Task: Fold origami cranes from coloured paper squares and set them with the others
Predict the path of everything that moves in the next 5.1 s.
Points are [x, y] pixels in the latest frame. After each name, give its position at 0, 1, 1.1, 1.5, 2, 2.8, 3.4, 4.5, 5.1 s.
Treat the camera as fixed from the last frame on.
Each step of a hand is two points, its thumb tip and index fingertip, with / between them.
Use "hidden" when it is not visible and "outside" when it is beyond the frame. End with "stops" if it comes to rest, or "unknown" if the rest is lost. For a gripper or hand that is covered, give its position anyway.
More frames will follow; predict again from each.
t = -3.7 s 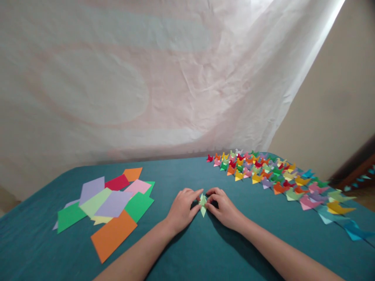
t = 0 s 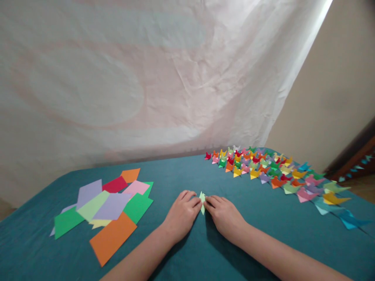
left hand: [201, 210]/[206, 205] [199, 208]/[202, 206] [199, 208]/[202, 205] [196, 207]/[203, 203] [200, 207]/[203, 206] [200, 201]/[199, 203] [200, 201]/[196, 200] [201, 207]/[204, 203] [202, 208]/[203, 204]
right hand: [210, 209]/[202, 207] [210, 210]/[202, 203] [210, 211]/[201, 203] [211, 206]/[204, 200] [209, 204]/[205, 206] [206, 200]/[207, 204] stops

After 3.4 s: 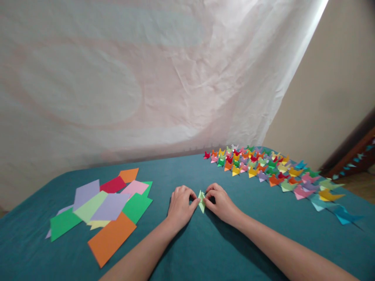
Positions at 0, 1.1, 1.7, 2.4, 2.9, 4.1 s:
left hand: [199, 199]/[196, 199] [201, 206]/[204, 202] [201, 206]/[202, 203] [201, 209]/[204, 204] stops
right hand: [205, 199]/[206, 203] [205, 199]/[206, 201] [206, 200]/[207, 200] [206, 200]/[206, 200] [208, 197]/[208, 198] [214, 201]/[203, 201]

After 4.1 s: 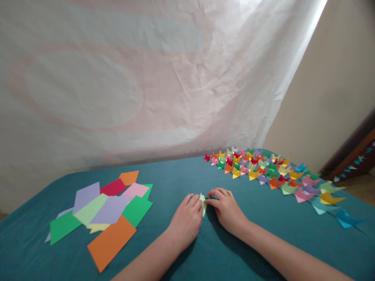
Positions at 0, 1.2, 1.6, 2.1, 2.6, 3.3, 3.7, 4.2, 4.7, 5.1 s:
right hand: [214, 204]/[204, 204] [206, 206]/[204, 209] [206, 207]/[205, 210] [209, 208]/[206, 211] [208, 205]/[199, 203] [204, 202]/[203, 203] [205, 202]/[204, 203] [209, 204]/[202, 203] [216, 201]/[207, 196] [206, 203]/[209, 203]

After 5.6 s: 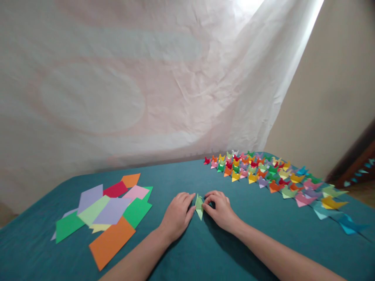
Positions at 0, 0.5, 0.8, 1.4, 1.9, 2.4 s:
left hand: [194, 208]/[198, 197] [195, 207]/[195, 191] [197, 206]/[196, 192] [194, 205]/[197, 206] [197, 206]/[197, 201] [195, 211]/[198, 211]

